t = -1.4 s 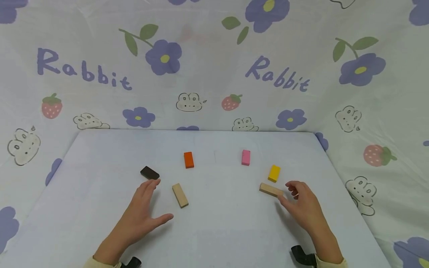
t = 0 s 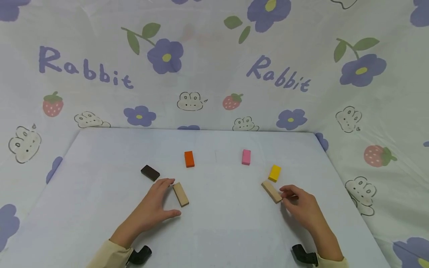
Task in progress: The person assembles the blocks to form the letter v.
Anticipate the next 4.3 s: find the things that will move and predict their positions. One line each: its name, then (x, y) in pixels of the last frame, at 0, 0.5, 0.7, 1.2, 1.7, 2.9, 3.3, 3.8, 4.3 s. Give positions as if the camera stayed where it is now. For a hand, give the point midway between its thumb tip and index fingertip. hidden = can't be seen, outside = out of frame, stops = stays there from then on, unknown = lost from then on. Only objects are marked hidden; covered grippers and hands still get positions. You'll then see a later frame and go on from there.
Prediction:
right hand: (279, 189) (273, 190) (274, 186) (271, 186) (269, 186) (267, 187) stops

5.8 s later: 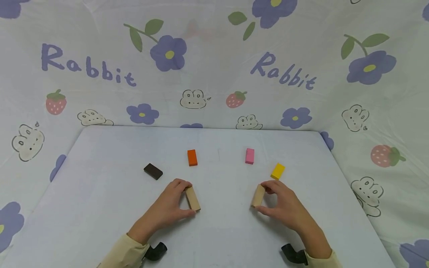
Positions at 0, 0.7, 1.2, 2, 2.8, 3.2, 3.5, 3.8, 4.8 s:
plain wooden block: (192, 199) (196, 199) (201, 198) (207, 201) (211, 203) stops
plain wooden block: (258, 196) (250, 196) (246, 197) (238, 200) (234, 201) (231, 203) stops
left hand: (200, 193) (203, 192) (207, 192) (212, 195) (216, 196) stops
right hand: (257, 191) (250, 191) (246, 192) (239, 195) (235, 195) (233, 197) stops

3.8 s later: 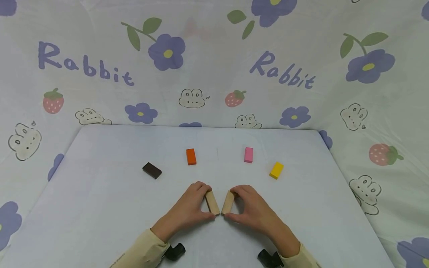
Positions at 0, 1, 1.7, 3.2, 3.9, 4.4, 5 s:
left hand: (217, 197) (217, 197) (217, 197) (230, 215) stops
right hand: (230, 197) (230, 198) (230, 198) (242, 189) (241, 188) (243, 186) (249, 182)

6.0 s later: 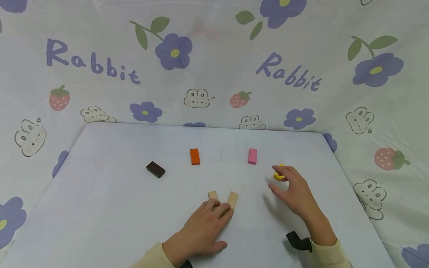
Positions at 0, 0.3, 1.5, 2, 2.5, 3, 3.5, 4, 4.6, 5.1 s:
right hand: (269, 173) (275, 170) (282, 166) (282, 166) (280, 167) stops

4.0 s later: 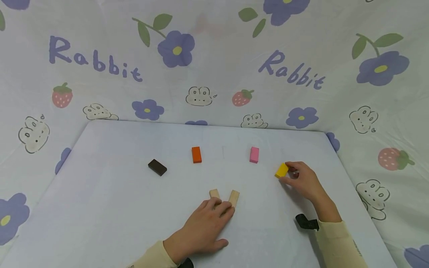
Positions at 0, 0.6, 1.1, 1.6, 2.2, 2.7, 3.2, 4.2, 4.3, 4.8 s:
yellow block: (282, 170) (282, 171) (281, 171) (279, 171) (276, 171) (273, 171) (272, 171) (264, 173) (263, 173) (258, 175)
right hand: (281, 168) (281, 167) (280, 167) (279, 168) (275, 168) (273, 168) (271, 168) (264, 170) (263, 170) (259, 172)

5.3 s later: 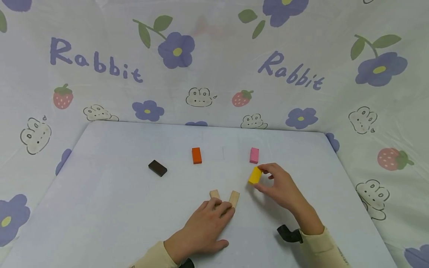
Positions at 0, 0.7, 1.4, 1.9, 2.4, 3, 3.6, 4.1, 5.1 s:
yellow block: (255, 176) (249, 177) (244, 179) (241, 179) (239, 181) stops
right hand: (256, 173) (249, 174) (245, 176) (242, 177) stops

